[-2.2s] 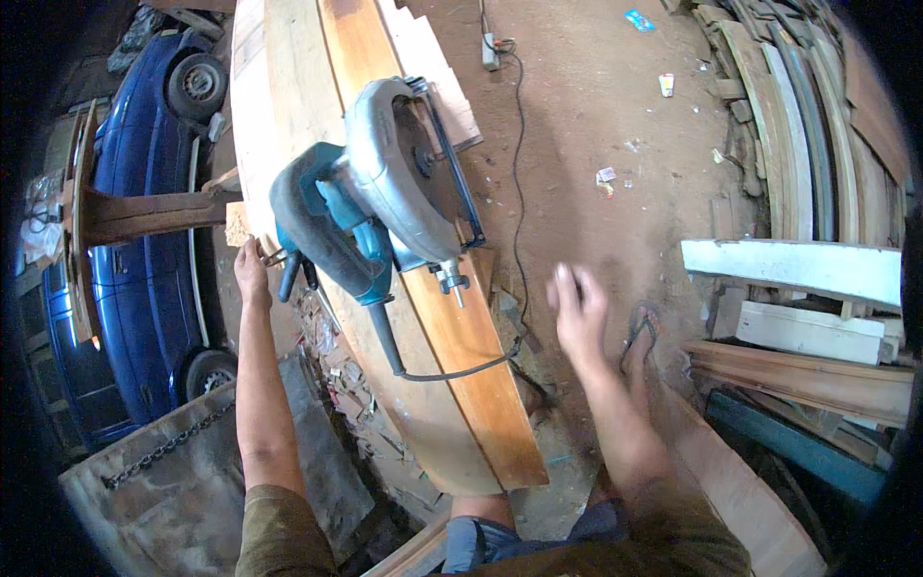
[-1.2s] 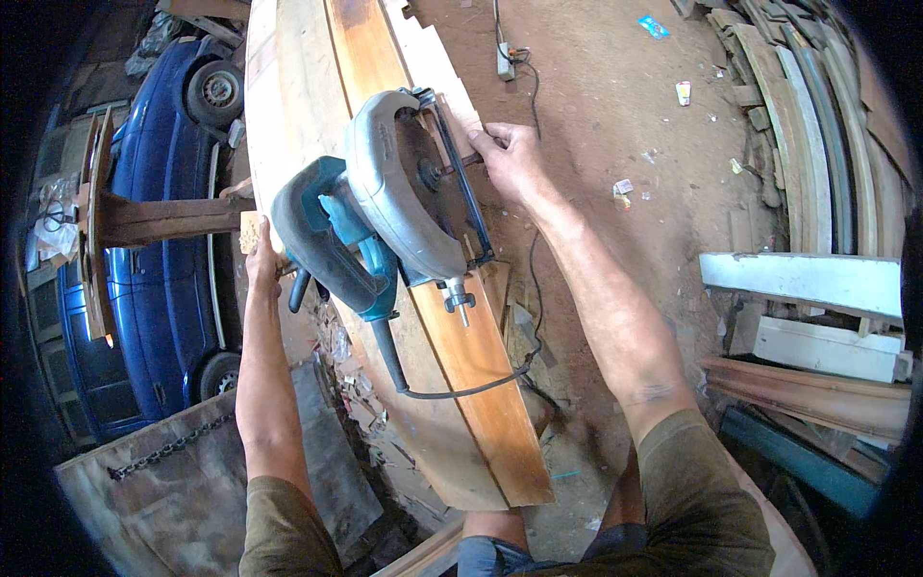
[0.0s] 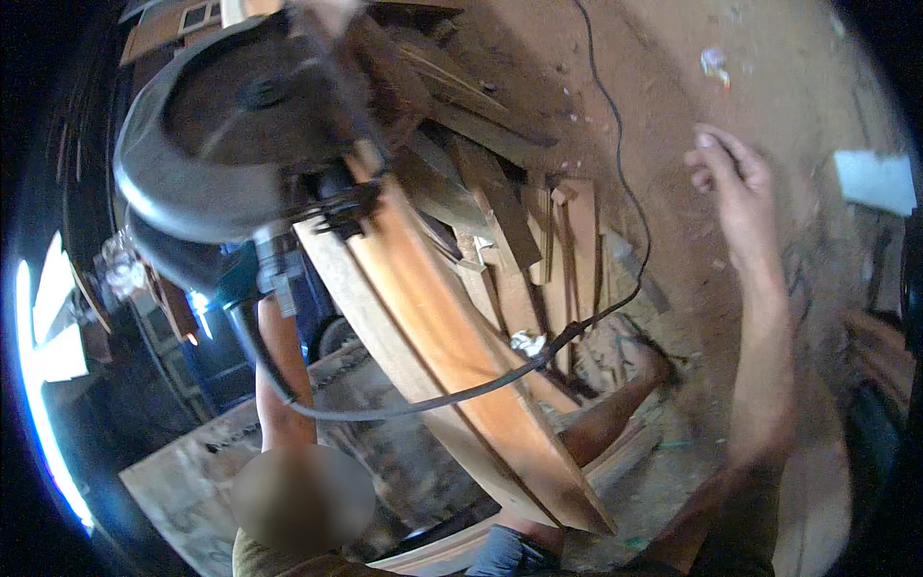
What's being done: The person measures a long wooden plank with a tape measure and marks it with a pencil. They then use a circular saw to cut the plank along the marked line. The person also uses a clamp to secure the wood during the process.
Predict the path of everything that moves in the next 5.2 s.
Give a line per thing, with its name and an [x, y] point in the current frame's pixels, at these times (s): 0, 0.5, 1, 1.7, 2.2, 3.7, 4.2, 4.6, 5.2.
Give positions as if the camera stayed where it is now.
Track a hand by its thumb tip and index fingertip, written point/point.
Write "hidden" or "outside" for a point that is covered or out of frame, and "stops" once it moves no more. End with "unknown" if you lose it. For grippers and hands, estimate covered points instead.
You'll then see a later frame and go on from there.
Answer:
left hand: [286, 216]/[291, 216] [262, 224]/[263, 224] [254, 216]/[254, 216] [290, 212]/[289, 209] [300, 220]/[305, 225] outside outside outside outside
right hand: [707, 139]/[698, 131] [705, 237]/[700, 229] [700, 224]/[695, 218] [695, 250]/[688, 245] [891, 304]/[878, 289] unknown

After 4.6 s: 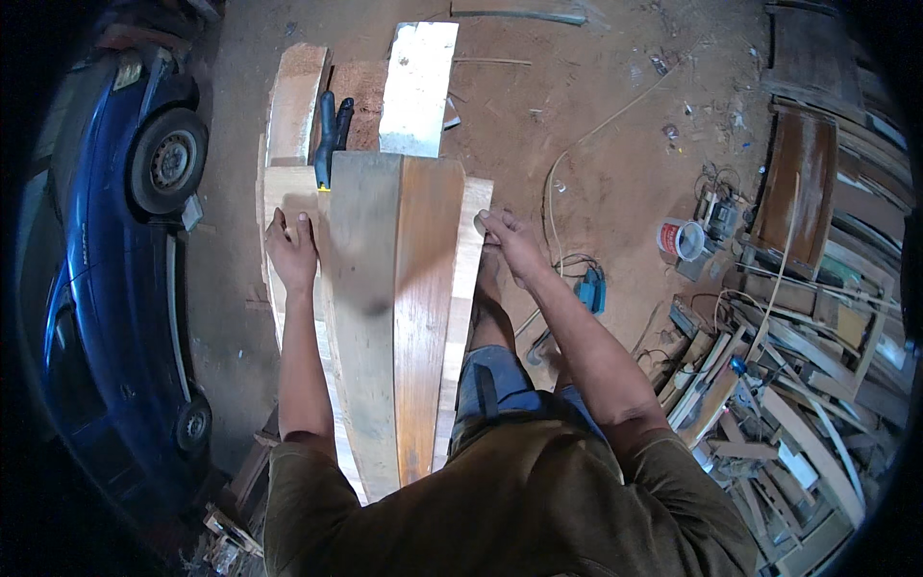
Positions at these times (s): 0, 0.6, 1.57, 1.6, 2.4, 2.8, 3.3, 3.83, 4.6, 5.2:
left hand: [304, 215]/[281, 211] [291, 210]/[260, 210] [283, 207]/[256, 213] [284, 206]/[258, 213] [419, 407]/[400, 391] [495, 516]/[502, 507] [511, 546]/[512, 540] outside [389, 537]/[377, 529] [383, 536]/[379, 535]
right hand: [482, 216]/[474, 221] [467, 231]/[459, 228] [459, 243]/[454, 234] [461, 242]/[456, 234] [537, 229]/[530, 221] [504, 378]/[510, 353] [442, 515]/[446, 503] [438, 565]/[440, 559] [407, 556]/[418, 547] [401, 553]/[407, 548]

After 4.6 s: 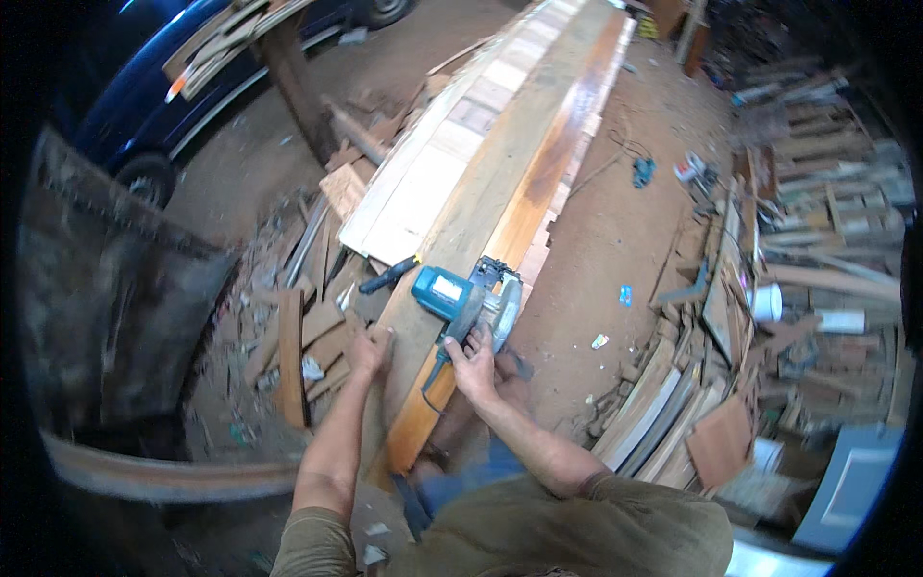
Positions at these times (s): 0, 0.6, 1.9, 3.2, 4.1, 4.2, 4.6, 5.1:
teal and silver circular saw: [470, 303] [470, 309] [486, 282] [517, 223] [533, 196] stops
left hand: [394, 331]/[367, 321] [439, 243]/[441, 225] [448, 246]/[456, 219] [454, 255]/[456, 219] [466, 276]/[467, 244] [499, 311]/[497, 286] [561, 332]/[554, 312] [468, 215]/[455, 192]
right hand: [450, 341]/[485, 324] [449, 309]/[466, 307] [470, 287]/[479, 277] [508, 215]/[512, 215] [518, 179]/[529, 180] [520, 180]/[531, 180] [509, 177]/[520, 182] [512, 177]/[520, 182]

